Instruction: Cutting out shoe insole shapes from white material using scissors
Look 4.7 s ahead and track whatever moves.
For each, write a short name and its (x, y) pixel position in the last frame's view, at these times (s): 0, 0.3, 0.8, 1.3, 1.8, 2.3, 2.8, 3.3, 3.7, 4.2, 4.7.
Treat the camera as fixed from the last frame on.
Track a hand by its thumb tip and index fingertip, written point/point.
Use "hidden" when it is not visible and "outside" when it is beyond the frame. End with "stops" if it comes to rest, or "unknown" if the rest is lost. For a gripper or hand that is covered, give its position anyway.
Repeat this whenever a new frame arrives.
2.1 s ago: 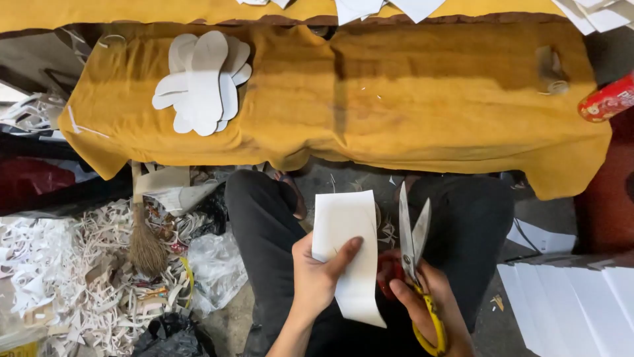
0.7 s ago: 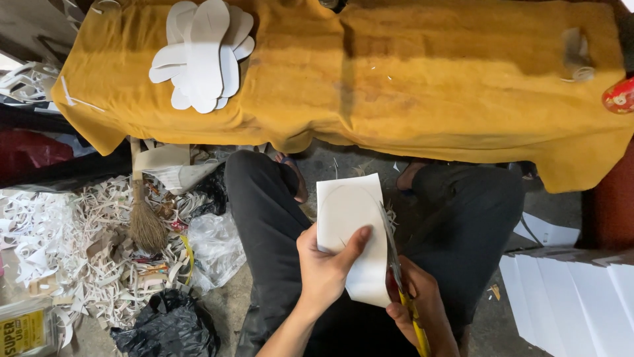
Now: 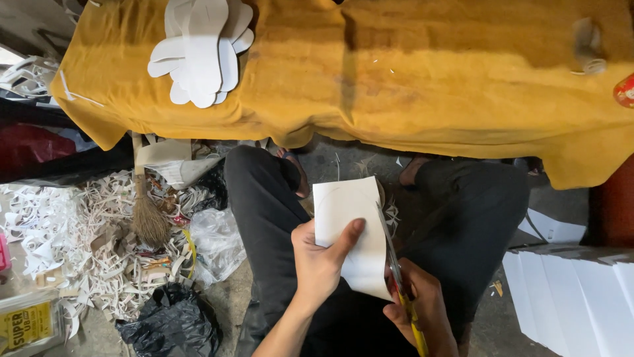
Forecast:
white insole sheet: (352, 233) (363, 249) (358, 247) (359, 254) (357, 254) (352, 257) (347, 260) (348, 259) (330, 272) (312, 244) (316, 247)
left hand: (360, 222)/(346, 246) (373, 235)/(363, 253) (363, 226)/(358, 244) (367, 233)/(351, 256) (368, 232)/(343, 257) (368, 238)/(351, 258) (371, 237)/(332, 250) (317, 231)/(348, 239) (368, 283)/(366, 262) (363, 227)/(370, 270) (371, 237)/(374, 271)
right hand: (384, 302)/(387, 288) (389, 307)/(400, 289) (386, 304)/(391, 289) (384, 305)/(396, 289) (388, 311)/(383, 279) (386, 310)/(388, 284) (389, 309)/(388, 280) (391, 306)/(389, 284) (385, 301)/(390, 283) (378, 309)/(370, 275) (383, 312)/(372, 275)

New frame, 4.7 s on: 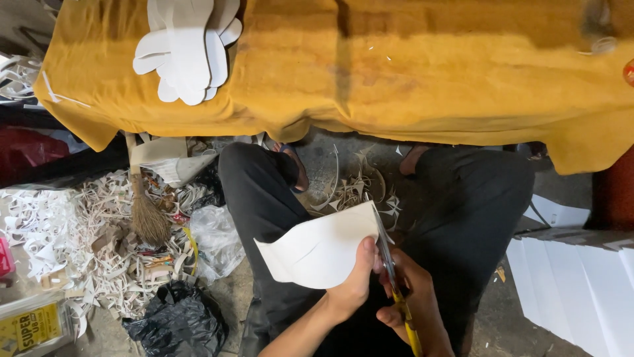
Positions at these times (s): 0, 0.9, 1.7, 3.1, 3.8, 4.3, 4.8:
white insole sheet: (314, 250) (310, 237) (307, 224) (323, 205) (319, 191) (303, 172) (320, 180)
large scissors with yellow and red handles: (390, 272) (394, 268) (395, 268) (402, 266) stops
left hand: (371, 238)/(376, 271) (366, 230)/(368, 268) (365, 230)/(368, 255) (372, 230)/(368, 237) (362, 227)/(360, 217) (364, 225)/(361, 215) (370, 230)/(369, 216)
right hand: (385, 317)/(373, 275) (388, 313)/(383, 280) (388, 311)/(386, 281) (392, 306)/(391, 279) stops

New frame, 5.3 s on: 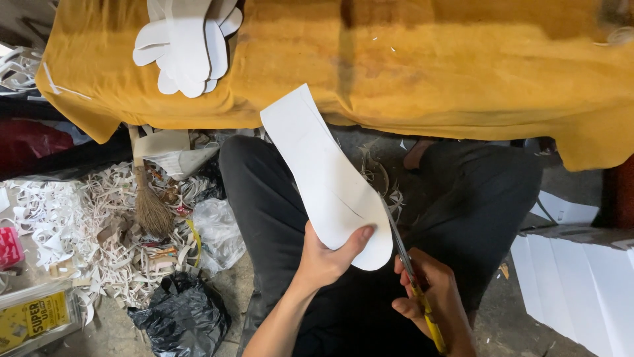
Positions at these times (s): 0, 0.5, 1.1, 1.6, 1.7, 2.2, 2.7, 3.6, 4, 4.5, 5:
white insole sheet: (324, 177) (326, 179) (359, 200) (338, 238) (341, 237) (348, 232) (351, 236) (362, 245) (362, 242) (365, 243) (358, 244)
large scissors with yellow and red handles: (407, 266) (408, 266) (416, 263) (405, 268) (397, 268) (397, 274) (398, 278) (403, 277) (401, 272) (401, 273) (396, 271)
left hand: (371, 230)/(369, 210) (369, 228)/(367, 206) (373, 274)/(383, 243) (349, 236)/(335, 191) (354, 234)/(334, 198) (363, 236)/(341, 214) (365, 231)/(344, 195) (379, 243)/(366, 203) (361, 228)/(376, 221) (374, 234)/(369, 254) (363, 209)/(350, 238)
right hand: (391, 298)/(396, 279) (392, 301)/(400, 282) (389, 267)/(391, 243) (400, 280)/(386, 276) (388, 289)/(374, 274) (389, 298)/(385, 294) (386, 310)/(377, 286) (398, 309)/(370, 272) (395, 308)/(388, 298) (393, 309)/(372, 282) (387, 307)/(383, 297)

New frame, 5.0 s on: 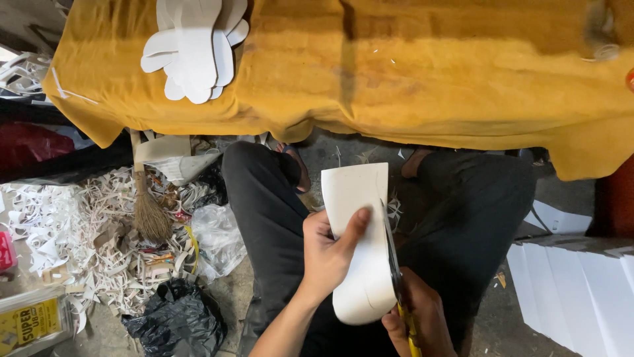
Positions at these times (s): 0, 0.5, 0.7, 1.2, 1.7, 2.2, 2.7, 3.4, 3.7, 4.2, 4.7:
white insole sheet: (361, 246) (373, 260) (373, 263) (376, 266) (371, 268) (365, 273) (353, 277) (335, 283) (327, 284) (323, 284) (329, 280)
large scissors with yellow and red handles: (396, 273) (404, 275) (404, 276) (405, 274) (403, 275) (400, 272) (403, 272) (399, 275) (402, 280) (410, 279) (410, 273)
left hand: (365, 211)/(352, 240) (381, 229)/(360, 258) (380, 229)/(354, 261) (385, 226)/(364, 257) (379, 221)/(365, 251) (377, 234)/(356, 262) (376, 237)/(353, 258) (372, 244)/(356, 261) (368, 247)/(327, 261) (371, 252)/(326, 260) (369, 265)/(338, 265)
right hand: (389, 308)/(384, 299) (397, 314)/(390, 300) (394, 306)/(382, 293) (397, 305)/(380, 289) (393, 308)/(395, 301) (391, 313)/(390, 294) (398, 320)/(392, 284) (395, 323)/(393, 290) (393, 323)/(397, 289) (391, 320)/(401, 276) (393, 318)/(404, 273)

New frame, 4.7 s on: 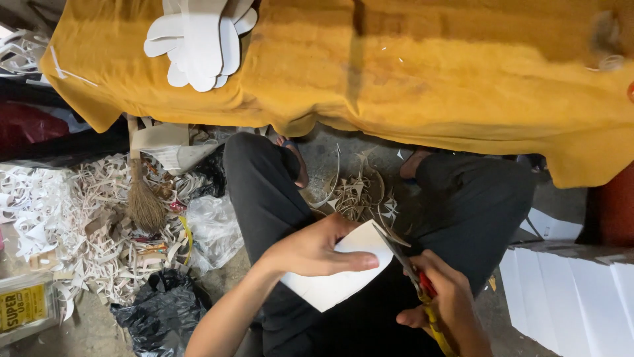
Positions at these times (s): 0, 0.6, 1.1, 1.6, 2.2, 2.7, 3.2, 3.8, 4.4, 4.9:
white insole sheet: (335, 276) (342, 232) (321, 251) (320, 238) (316, 229) (311, 212) (320, 202) (324, 184) (335, 182) (341, 185)
left hand: (376, 262)/(344, 261) (386, 257)/(391, 260) (380, 227)/(385, 265) (376, 223)/(378, 259) (380, 227)/(377, 257) (382, 229)/(374, 257) (382, 236)/(373, 256) (368, 214)/(367, 219) (375, 220)/(376, 211) (376, 222)/(376, 214)
right hand: (394, 316)/(405, 272) (397, 307)/(391, 276) (392, 310)/(382, 269) (390, 311)/(392, 275) (398, 309)/(396, 280) (397, 313)/(401, 277) (397, 318)/(405, 276) (401, 311)/(405, 281) (396, 307)/(410, 274) (393, 309)/(409, 274)

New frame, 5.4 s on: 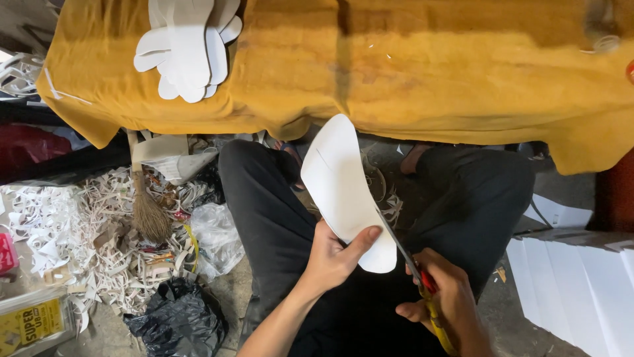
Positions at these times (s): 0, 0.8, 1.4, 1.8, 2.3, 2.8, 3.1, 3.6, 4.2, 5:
white insole sheet: (344, 193) (323, 176) (332, 188) (343, 194) (347, 206) (349, 208) (351, 208) (356, 205) (358, 207) (361, 213)
large scissors with yellow and red handles: (416, 274) (406, 274) (407, 275) (409, 275) (410, 276) (408, 277) (406, 274) (403, 271) (403, 274) (409, 282)
left hand: (377, 230)/(379, 224) (352, 214)/(340, 247) (357, 217)/(347, 249) (368, 223)/(360, 251) (375, 230)/(365, 259) (375, 231)/(359, 263) (378, 235)/(359, 265) (378, 234)/(363, 259) (378, 235)/(368, 262) (379, 239)/(361, 270)
right hand: (397, 307)/(411, 280) (388, 313)/(401, 278) (385, 312)/(399, 279) (392, 310)/(403, 283) (388, 312)/(400, 286) (390, 313)/(398, 290) (384, 289)/(408, 292) (399, 269)/(395, 287) (384, 287)/(398, 292) (403, 312)/(373, 249)

